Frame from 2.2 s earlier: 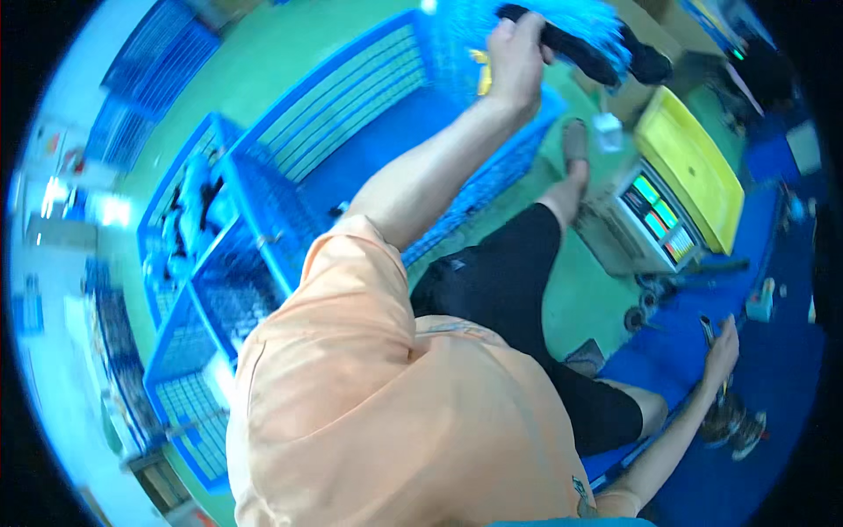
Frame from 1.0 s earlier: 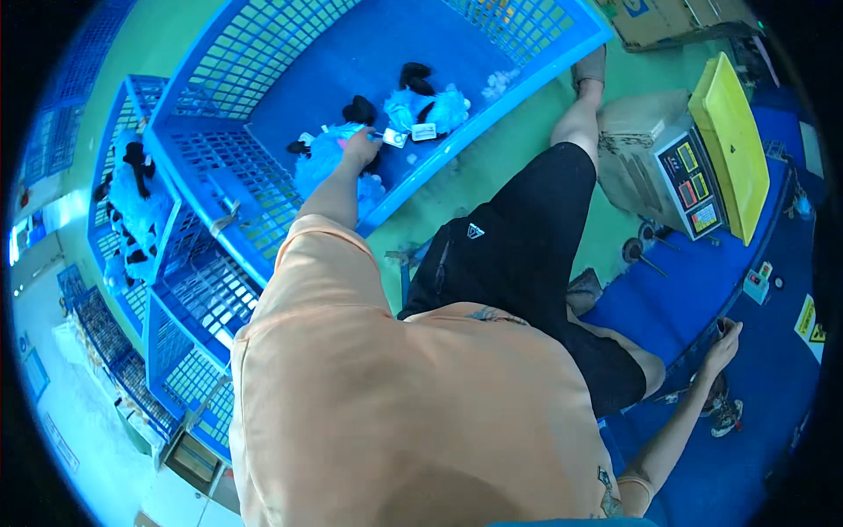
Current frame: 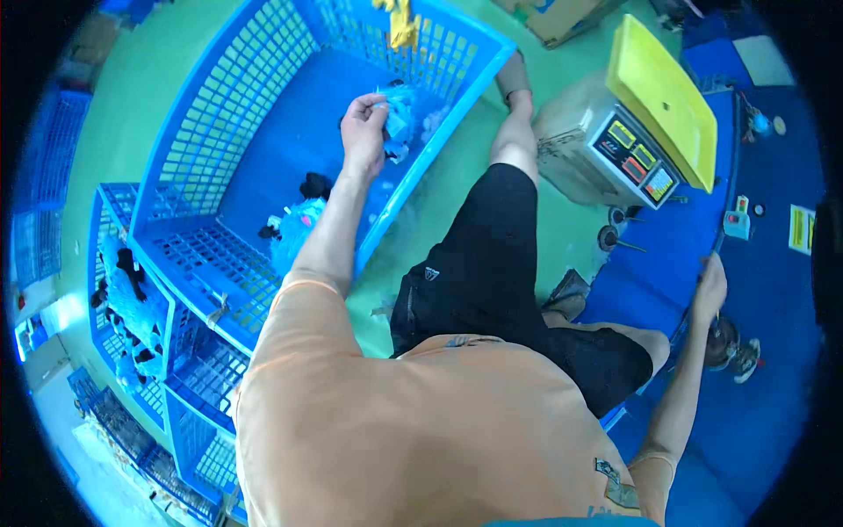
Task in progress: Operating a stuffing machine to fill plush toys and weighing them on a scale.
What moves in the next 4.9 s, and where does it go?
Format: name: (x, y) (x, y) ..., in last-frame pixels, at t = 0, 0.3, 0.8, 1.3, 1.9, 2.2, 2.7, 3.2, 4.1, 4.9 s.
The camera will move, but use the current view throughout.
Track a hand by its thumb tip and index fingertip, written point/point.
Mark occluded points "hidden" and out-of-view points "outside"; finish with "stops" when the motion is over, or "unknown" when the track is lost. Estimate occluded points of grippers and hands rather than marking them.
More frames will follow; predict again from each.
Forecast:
blue furry plush toy with black limbs: (396, 116) (563, 122) (638, 250) (690, 266) (685, 265) (694, 271) (694, 276) (699, 298) (703, 314) (705, 316)
left hand: (378, 106)/(378, 100) (576, 188)/(584, 177) (619, 218)/(609, 194) (683, 312)/(693, 297) (660, 261)/(659, 237) (686, 245)/(684, 217) (660, 267)/(676, 250) (658, 250)/(673, 233) (683, 263)/(681, 260) (680, 270)/(679, 263)
right hand: (710, 259)/(703, 261) (577, 244)/(604, 195) (675, 247)/(664, 232) (692, 313)/(698, 296) (684, 253)/(695, 244) (714, 262)/(721, 269) (711, 263)/(715, 266) (670, 253)/(684, 254) (693, 285)/(701, 284) (688, 286)/(699, 281)

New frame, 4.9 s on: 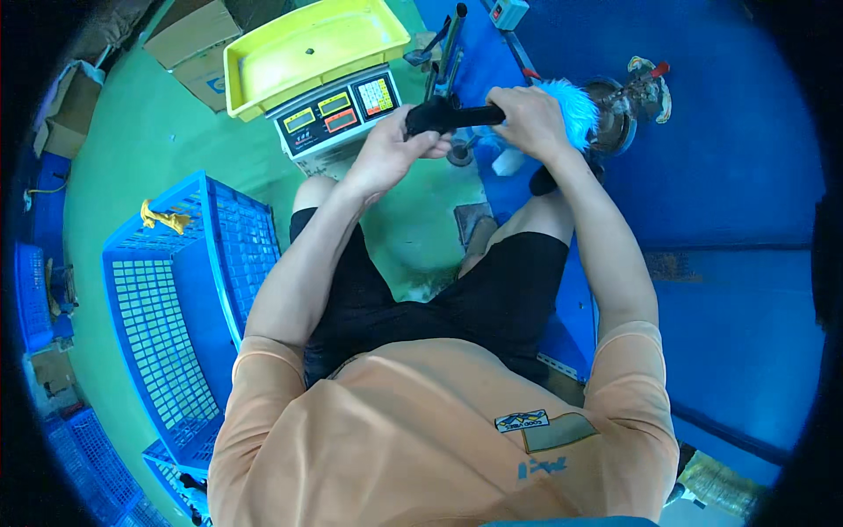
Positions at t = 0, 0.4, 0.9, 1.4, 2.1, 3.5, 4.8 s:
blue furry plush toy with black limbs: (551, 119) (545, 120) (518, 120) (497, 117) (463, 113) (539, 123) (430, 139)
left hand: (437, 134)/(438, 128) (443, 120)/(439, 121) (379, 145)/(383, 146) (343, 165)/(359, 162) (420, 119)/(406, 99) (441, 100)/(439, 117) (371, 154)/(372, 134)
right hand: (499, 120)/(499, 104) (495, 119)/(494, 105) (455, 123)/(450, 109) (435, 120)/(428, 111) (482, 105)/(487, 81) (491, 109)/(495, 99) (388, 96)/(422, 98)

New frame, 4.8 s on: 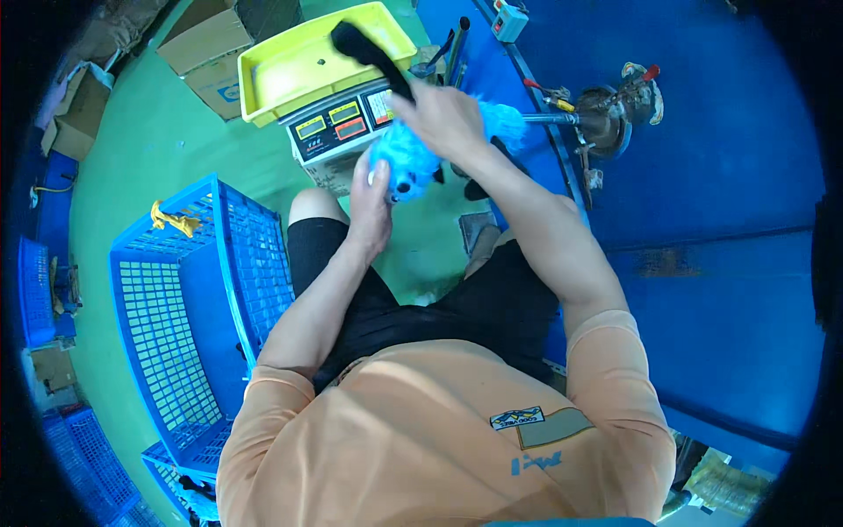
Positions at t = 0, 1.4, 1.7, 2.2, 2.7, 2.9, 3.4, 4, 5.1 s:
blue furry plush toy with black limbs: (437, 145) (469, 125) (470, 127) (496, 127) (481, 127) (472, 124) (471, 117) (466, 117) (461, 122)
left hand: (382, 158)/(382, 140) (424, 103)/(421, 84) (414, 118)/(404, 94) (439, 119)/(434, 102) (437, 124)/(428, 109) (431, 129)/(415, 109) (432, 92)/(417, 67) (424, 107)/(411, 80) (414, 129)/(396, 107)
right hand: (397, 104)/(429, 106) (463, 123)/(468, 110) (462, 121)/(467, 110) (488, 118)/(493, 111) (479, 118)/(487, 111) (469, 117)/(474, 110) (467, 115)/(472, 108) (459, 116)/(472, 105) (469, 86)/(484, 96)

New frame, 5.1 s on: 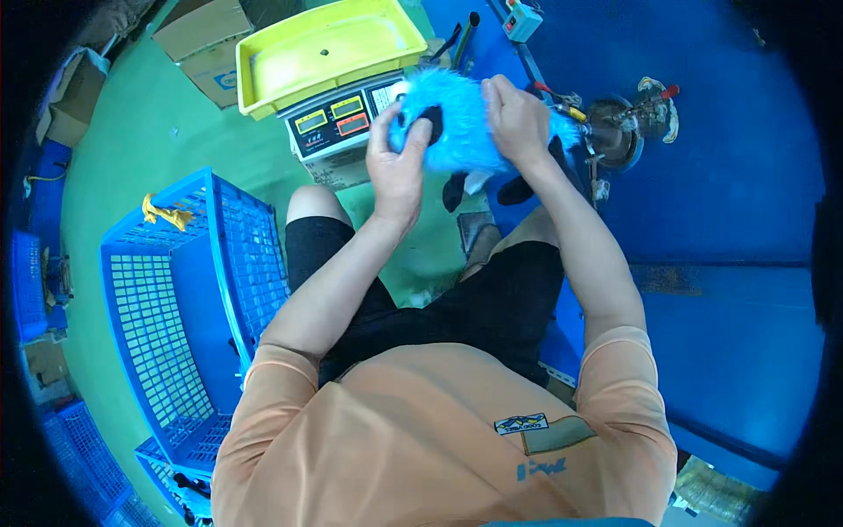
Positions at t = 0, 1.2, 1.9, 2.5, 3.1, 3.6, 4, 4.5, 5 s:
blue furry plush toy with black limbs: (472, 125) (483, 132) (502, 127) (446, 134) (432, 127) (425, 130) (427, 128) (415, 124) (403, 120)
left hand: (422, 131)/(403, 106) (447, 155)/(428, 134) (457, 147)/(433, 121) (453, 162)/(442, 145) (447, 154)/(445, 150) (437, 153)/(432, 149) (437, 153)/(430, 145) (439, 148)/(420, 130) (423, 142)/(404, 125)
right hand: (482, 88)/(496, 98) (514, 91)/(525, 106) (519, 88)/(530, 101) (460, 83)/(471, 95) (487, 93)/(496, 104) (482, 93)/(491, 103) (480, 93)/(489, 104) (473, 91)/(481, 102) (461, 90)/(470, 99)

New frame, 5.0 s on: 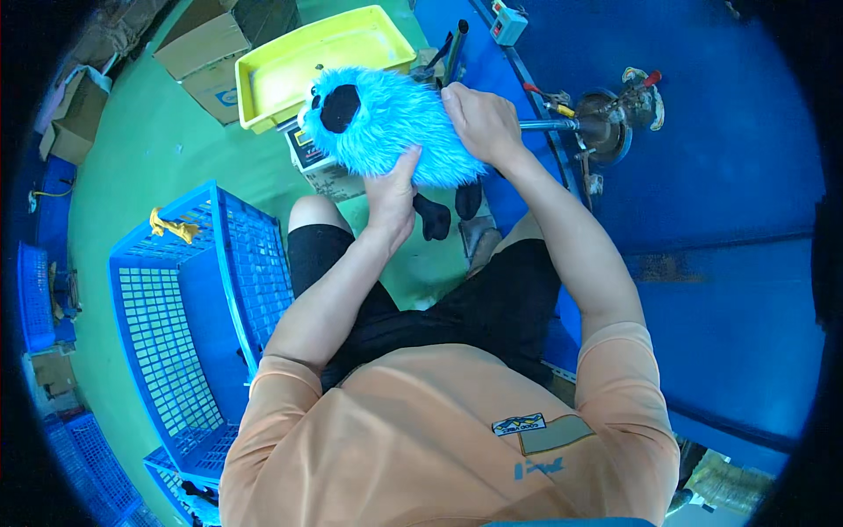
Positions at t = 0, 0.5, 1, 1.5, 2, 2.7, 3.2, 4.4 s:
blue furry plush toy with black limbs: (395, 128) (384, 127) (231, 34) (304, 69) (304, 69) (306, 69) (171, 139) (197, 507)
left hand: (414, 147)/(395, 132) (398, 144)/(384, 134) (226, 34)/(243, 35) (328, 142)/(323, 139) (322, 172)/(321, 165) (306, 86)/(314, 100) (172, 136)/(190, 128) (278, 380)/(273, 382)
right hand: (447, 95)/(457, 104) (435, 93)/(443, 99) (464, 91)/(476, 100) (463, 91)/(476, 103) (463, 91)/(478, 102) (468, 91)/(482, 101) (485, 88)/(489, 83) (503, 70)/(511, 89)

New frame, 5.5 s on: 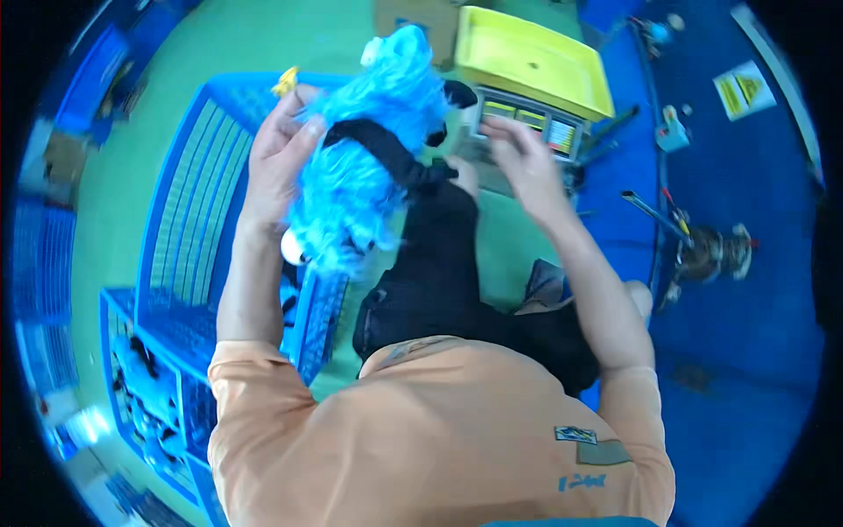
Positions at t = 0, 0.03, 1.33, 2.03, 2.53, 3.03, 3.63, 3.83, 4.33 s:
blue furry plush toy with black limbs: (365, 152) (392, 152) (570, 183) (610, 187) (650, 204) (673, 241) (642, 224) (640, 221) (658, 234)
left hand: (322, 122)/(325, 102) (343, 114)/(346, 91) (548, 147)/(548, 141) (573, 153)/(583, 141) (594, 196)/(595, 181) (593, 179)/(593, 171) (596, 198)/(593, 184) (595, 192)/(591, 184) (623, 191)/(621, 192)
right hand: (505, 146)/(502, 127) (489, 136)/(487, 116) (627, 211)/(637, 196) (596, 181)/(611, 164) (671, 195)/(676, 189) (649, 213)/(657, 201) (621, 204)/(627, 190) (620, 203)/(623, 186) (639, 218)/(644, 204)

